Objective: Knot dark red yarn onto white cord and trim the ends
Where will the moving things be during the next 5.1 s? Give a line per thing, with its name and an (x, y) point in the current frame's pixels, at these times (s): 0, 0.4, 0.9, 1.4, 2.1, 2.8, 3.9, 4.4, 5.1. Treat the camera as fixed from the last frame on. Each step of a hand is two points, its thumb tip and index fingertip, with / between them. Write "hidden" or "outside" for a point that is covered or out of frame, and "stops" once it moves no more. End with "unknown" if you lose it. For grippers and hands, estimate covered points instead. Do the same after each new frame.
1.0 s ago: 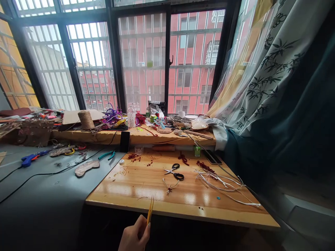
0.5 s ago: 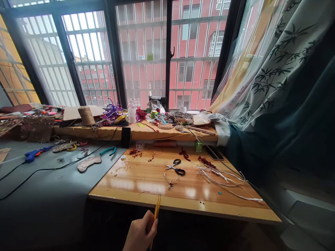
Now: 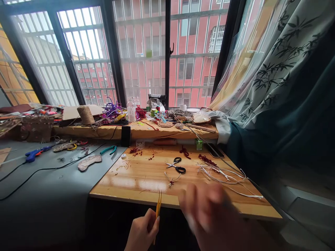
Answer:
yellow tweezers: (172, 198) (184, 190) (186, 185) (182, 154) (182, 153) (177, 160) (178, 162) hidden hidden
short white cord with dark red yarn: (172, 182) (172, 182) (171, 182) (169, 144) (166, 152) (172, 150) (171, 159) (171, 161) (172, 162)

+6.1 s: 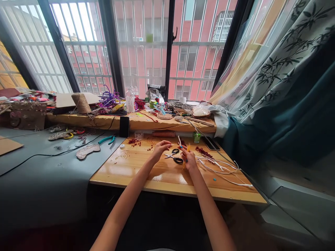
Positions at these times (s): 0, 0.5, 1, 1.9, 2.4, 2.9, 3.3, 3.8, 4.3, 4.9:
yellow tweezers: (189, 149) (190, 149) (182, 149) (174, 151) (173, 151) (172, 151) (172, 152) (171, 152) (170, 152) hidden
short white cord with dark red yarn: (180, 144) (180, 149) (172, 144) (167, 141) (168, 142) (168, 143) (168, 143) (168, 143) (167, 142) (170, 145)
left hand: (171, 146)/(171, 145) (175, 147)/(177, 152) (174, 147)/(173, 150) (170, 144)/(168, 147) (170, 145)/(169, 148) (170, 146)/(168, 149) (171, 146)/(168, 149) (170, 146)/(168, 149) (169, 145)/(168, 148) (171, 147)/(173, 148)
right hand: (181, 148)/(181, 146) (182, 147)/(182, 143) (179, 148)/(179, 144) (175, 152)/(171, 147) (174, 152)/(171, 147) (173, 152)/(170, 149) (173, 153)/(170, 149) (173, 154)/(170, 151) (173, 154)/(171, 155) (177, 152)/(176, 153)

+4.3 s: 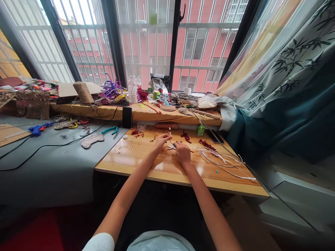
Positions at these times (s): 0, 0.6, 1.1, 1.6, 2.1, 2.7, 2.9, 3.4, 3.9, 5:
short white cord with dark red yarn: (170, 134) (173, 137) (169, 138) (173, 144) (175, 144) (173, 138) (172, 137) (172, 138) (172, 145) (173, 145)
left hand: (172, 137)/(171, 139) (174, 139)/(176, 139) (174, 141)/(174, 141) (174, 144)/(177, 143) (175, 144)/(176, 143) (173, 140)/(176, 140) (173, 140)/(174, 139) (172, 138)/(170, 135) (173, 143)/(175, 141) (173, 144)/(175, 144)

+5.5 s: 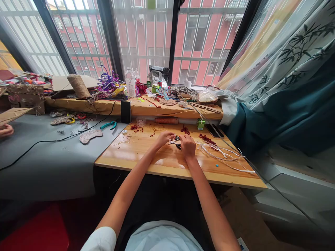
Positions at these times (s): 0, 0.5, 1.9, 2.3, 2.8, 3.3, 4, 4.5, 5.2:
short white cord with dark red yarn: (174, 138) (175, 138) (174, 137) (174, 139) (178, 129) (173, 136) stops
left hand: (176, 136)/(176, 137) (175, 137)/(176, 138) (174, 134)/(175, 136) (175, 134)/(174, 138) (166, 124)/(172, 129) (172, 128)/(175, 136) (175, 136)/(174, 136) (175, 136)/(175, 139) (177, 135)/(175, 139)

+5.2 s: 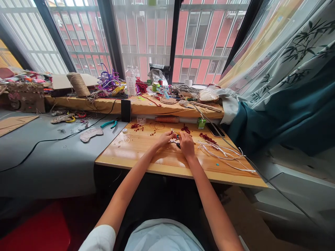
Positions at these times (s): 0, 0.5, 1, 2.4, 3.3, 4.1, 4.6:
yellow tweezers: (178, 135) (178, 135) (179, 136) (183, 135) (189, 135) (188, 133) (191, 135)
short white cord with dark red yarn: (173, 135) (173, 133) (173, 135) (176, 134) (180, 132) (179, 136) (181, 135)
right hand: (180, 137)/(179, 132) (181, 136)/(178, 133) (181, 136)/(178, 137) (177, 135)/(176, 138) (184, 132)/(181, 134) (181, 133)/(182, 134) (185, 131)/(184, 134)

